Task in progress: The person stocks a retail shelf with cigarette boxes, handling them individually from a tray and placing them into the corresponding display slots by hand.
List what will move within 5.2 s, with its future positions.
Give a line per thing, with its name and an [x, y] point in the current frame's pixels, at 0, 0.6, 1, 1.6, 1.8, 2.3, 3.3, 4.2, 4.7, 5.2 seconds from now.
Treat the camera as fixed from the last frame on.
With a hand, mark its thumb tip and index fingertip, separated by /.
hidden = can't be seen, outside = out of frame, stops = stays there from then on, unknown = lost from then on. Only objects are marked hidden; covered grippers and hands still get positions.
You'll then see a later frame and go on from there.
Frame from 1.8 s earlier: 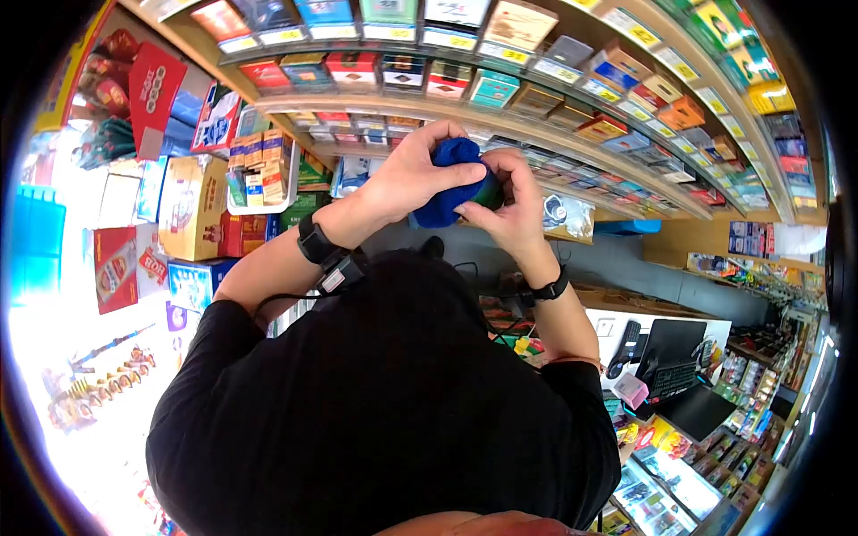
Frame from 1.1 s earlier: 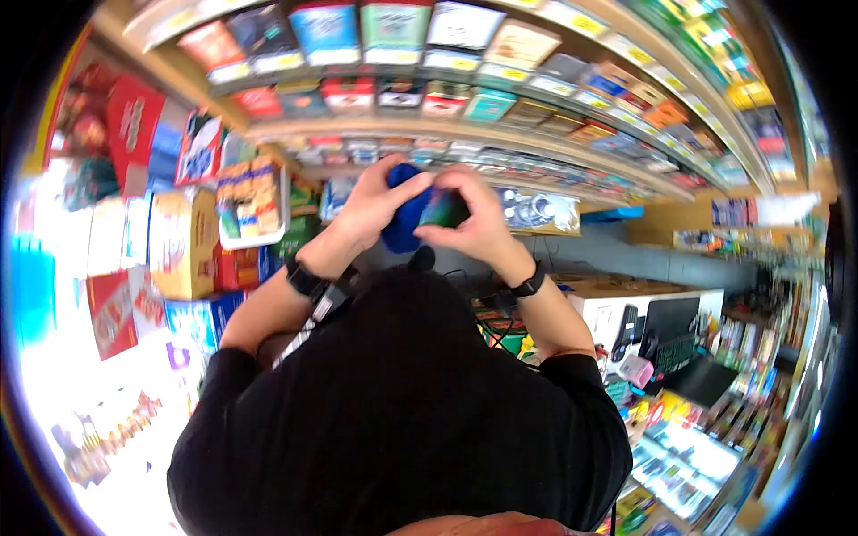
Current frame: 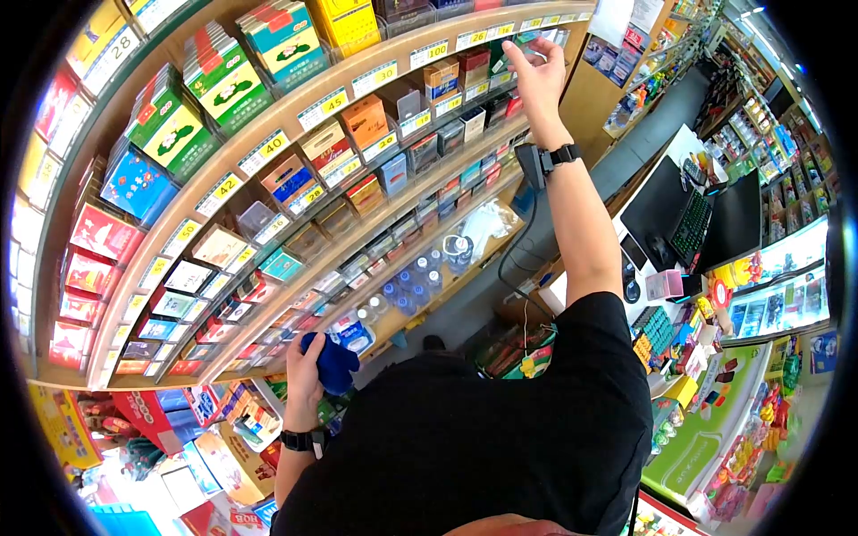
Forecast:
blue cloth: [332, 363] [344, 360] [345, 362] [346, 360] [343, 360] [345, 355] [327, 379] [307, 415] [319, 379] [331, 377]
left hand: [319, 330]/[320, 332] [336, 322]/[336, 324] [337, 323]/[337, 325] [336, 321]/[335, 323] [333, 323]/[332, 326] [329, 324]/[330, 325] [275, 384]/[283, 375] [254, 439]/[264, 431] [264, 452]/[261, 450] [266, 439]/[261, 430]
right hand: [505, 42]/[531, 40] [493, 43]/[524, 38] [489, 44]/[521, 41] [485, 47]/[515, 43] [495, 49]/[524, 42] [490, 50]/[503, 34] [329, 333]/[330, 333] [280, 439]/[276, 432] [289, 397]/[294, 389] [298, 391]/[308, 384]

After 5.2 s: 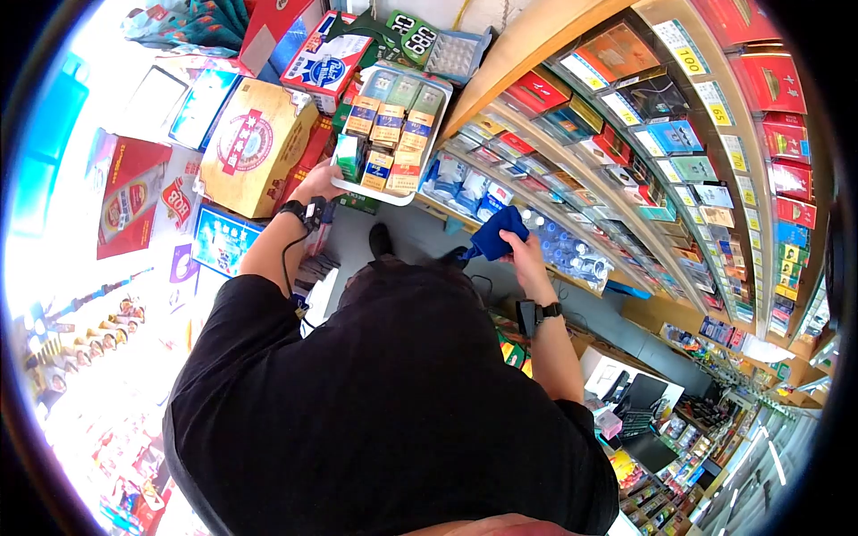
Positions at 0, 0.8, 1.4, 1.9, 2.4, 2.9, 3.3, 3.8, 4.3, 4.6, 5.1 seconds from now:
blue cloth: [497, 234] [444, 199] [395, 127] [395, 127] [395, 127] [395, 127] [395, 127] hidden hidden hidden hidden
white plastic tray of cigarette boxes: [390, 133] [330, 159] [341, 216] [455, 241] [543, 284] [595, 294] [617, 299] [615, 299] [606, 310] stops
green cigarette box: hidden hidden hidden hidden hidden hidden hidden hidden [606, 263] [608, 268] [621, 279]
gold cigarette box with red band: [404, 174] [359, 193] [354, 271] [424, 300] [500, 310] [562, 307] [589, 309] [584, 307] [579, 309] stops
left hand: [343, 177]/[349, 164] [292, 227]/[299, 202] [273, 280]/[284, 250] [348, 232]/[381, 212] [494, 224]/[504, 218] [573, 252]/[573, 253] [591, 259]/[588, 265] [592, 257]/[592, 263] [591, 259]/[590, 265] [595, 261]/[594, 266] [599, 266]/[596, 269]
right hand: [504, 225]/[504, 227] [451, 192]/[452, 198] [435, 177]/[427, 189] [508, 247]/[498, 229] [577, 321]/[569, 305] [609, 336]/[601, 320] [636, 332]/[620, 318] [633, 342]/[622, 331] [659, 323]/[665, 315] [636, 299]/[650, 283] [626, 288]/[638, 277]

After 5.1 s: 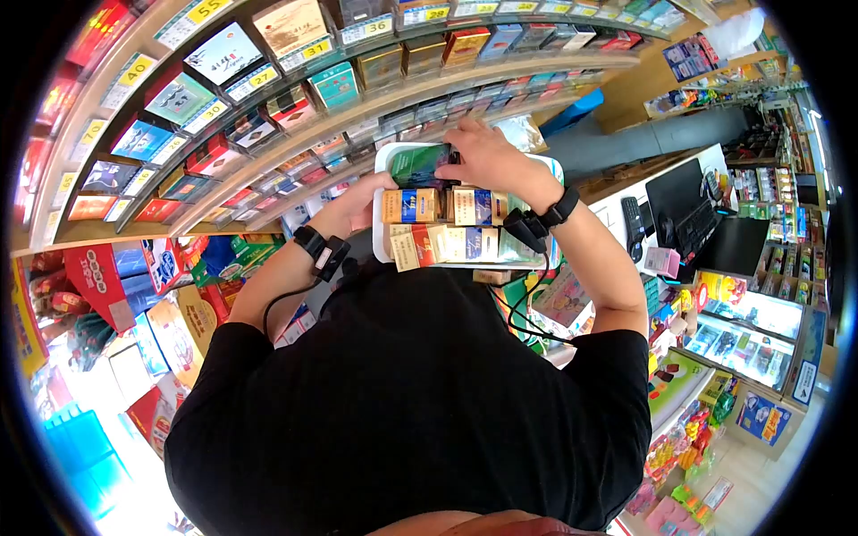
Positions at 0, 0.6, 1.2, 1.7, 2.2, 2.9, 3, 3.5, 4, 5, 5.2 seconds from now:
white plastic tray of cigarette boxes: [466, 206] [462, 198] [434, 197] stops
green cigarette box: [426, 165] [563, 117] [652, 68] [644, 37] [645, 25] [655, 16] [653, 14] [644, 6] [646, 4] [641, 6] [638, 6]
gold cigarette box with red band: [420, 248] [404, 236] [382, 247] [381, 249] [384, 249] [385, 245] [386, 245] [385, 247] stops
left hand: [395, 182]/[413, 178] [383, 174]/[401, 180] [352, 193]/[370, 185] [351, 196]/[368, 185] [354, 195]/[371, 186] [354, 191]/[369, 184] [354, 190]/[371, 183] [353, 194]/[374, 187] [351, 197]/[370, 188] stops
right hand: [441, 167]/[451, 136] [585, 150]/[591, 126] [673, 77]/[675, 65] [659, 32]/[669, 31] [670, 30]/[679, 33] [665, 10]/[679, 20] [664, 7]/[679, 18] outside/[672, 9] [665, 4]/[679, 11] outside [635, 4]/[658, 6]

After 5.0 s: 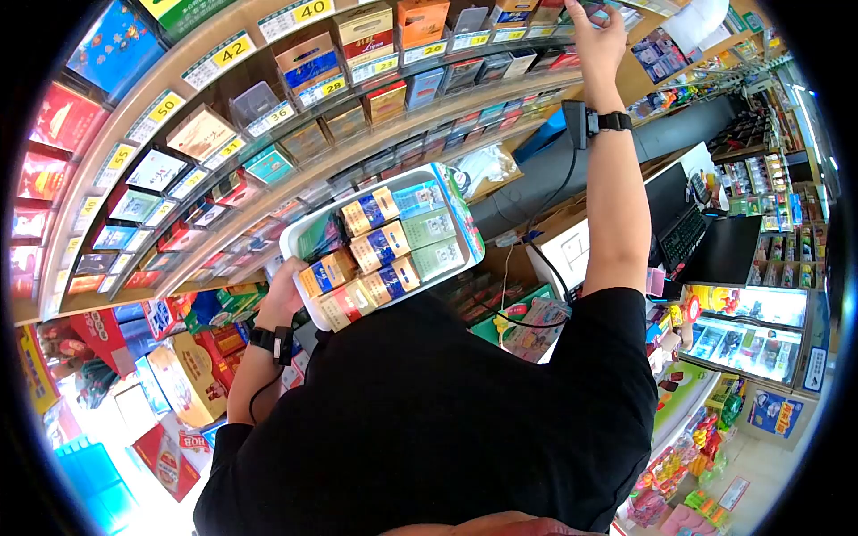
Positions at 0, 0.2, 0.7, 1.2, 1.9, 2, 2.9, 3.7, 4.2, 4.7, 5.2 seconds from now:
white plastic tray of cigarette boxes: [382, 247] [382, 246] [379, 256] [385, 266] [405, 279] [404, 273] [364, 311] [320, 302] [312, 292] [318, 292] [315, 304]
gold cigarette box with red band: [347, 304] [349, 305] [349, 313] [342, 309] [347, 266] [350, 250] [316, 353] [334, 380] [322, 380] [363, 376] [394, 368]
left hand: [303, 261]/[320, 247] [305, 263]/[323, 249] [302, 274]/[318, 261] [306, 248]/[321, 243] [311, 201]/[345, 213] [299, 198]/[340, 207] [273, 245]/[301, 245] [235, 310]/[262, 282] [228, 308]/[256, 273] [240, 320]/[264, 288] [256, 372]/[278, 312]
right hand: [574, 1]/outside [573, 11]/[602, 7] [492, 173]/[486, 182] [478, 240]/[459, 242] [493, 328]/[487, 306] [488, 329]/[482, 306] [460, 297]/[439, 284] [473, 248]/[406, 237] [331, 374]/[342, 339] [357, 359]/[359, 334] [396, 349]/[378, 329]

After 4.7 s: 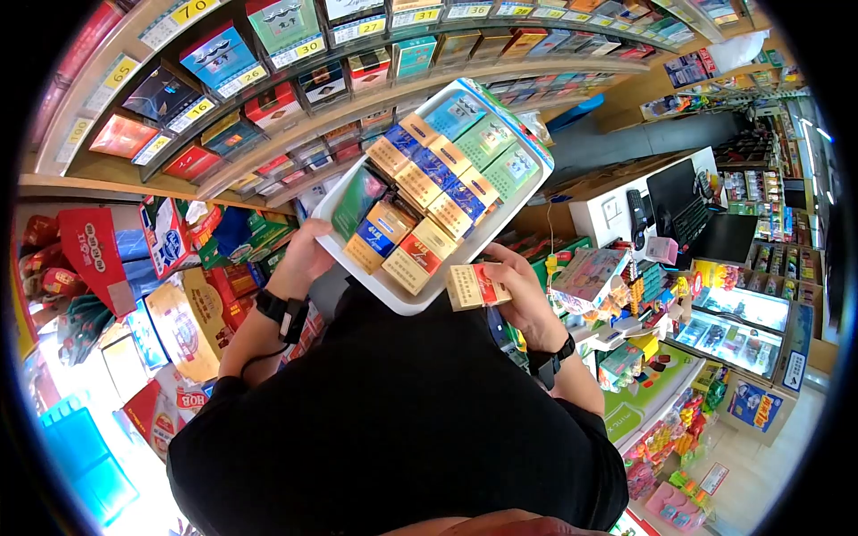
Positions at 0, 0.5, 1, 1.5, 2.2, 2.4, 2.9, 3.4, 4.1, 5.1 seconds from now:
white plastic tray of cigarette boxes: [432, 196] [445, 201] [438, 199] [453, 189] [461, 184] stops
gold cigarette box with red band: [479, 285] [516, 274] [530, 237] [538, 203] [544, 188] [545, 189] [613, 97] [643, 61] [630, 54] outside
left hand: [329, 221]/[355, 191] [363, 276]/[377, 216] [401, 307]/[389, 242] [435, 278]/[420, 227] [396, 196]/[431, 188] [365, 139]/[395, 136] [385, 124]/[395, 125] [388, 128]/[403, 129] [395, 127]/[408, 126] [388, 128]/[401, 128]
right hand: [485, 261]/[471, 243] [528, 251]/[496, 237] [535, 211]/[500, 204] [539, 177]/[506, 180] [545, 163]/[511, 169] [544, 166]/[510, 172] [633, 96]/[629, 93] [662, 61]/[657, 59] [630, 58]/[642, 50] [577, 4]/outside

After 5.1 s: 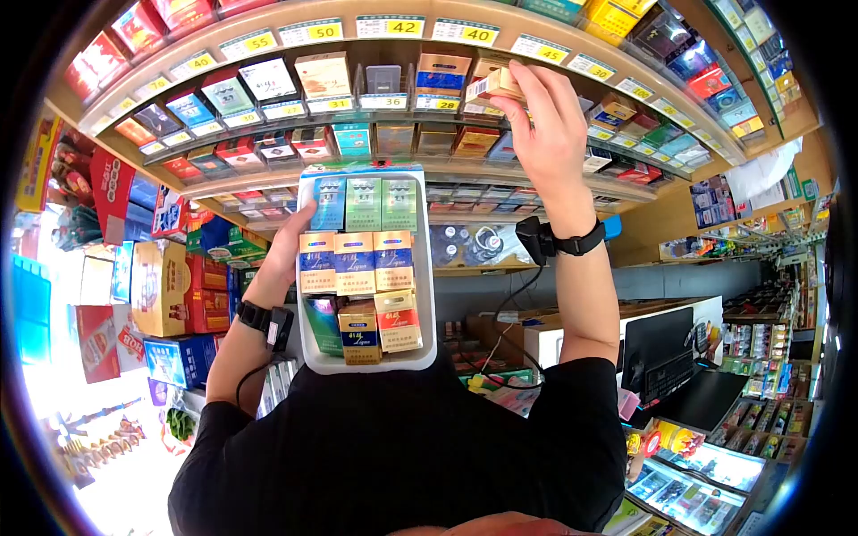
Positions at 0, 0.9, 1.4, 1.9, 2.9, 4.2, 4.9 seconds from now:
white plastic tray of cigarette boxes: [365, 268] [366, 268] [367, 269] [364, 267] [324, 286] [307, 314] [316, 305]
left hand: [314, 200]/[335, 203] [315, 201]/[337, 204] [311, 200]/[334, 202] [309, 204]/[337, 207] [280, 223]/[309, 228] [282, 266]/[287, 271] [304, 270]/[310, 277]
right hand: [499, 95]/[514, 65] [497, 89]/[499, 60] [491, 83]/[498, 54] [490, 95]/[511, 51] [520, 269]/[520, 267] [439, 306]/[444, 315] [435, 310]/[448, 318]

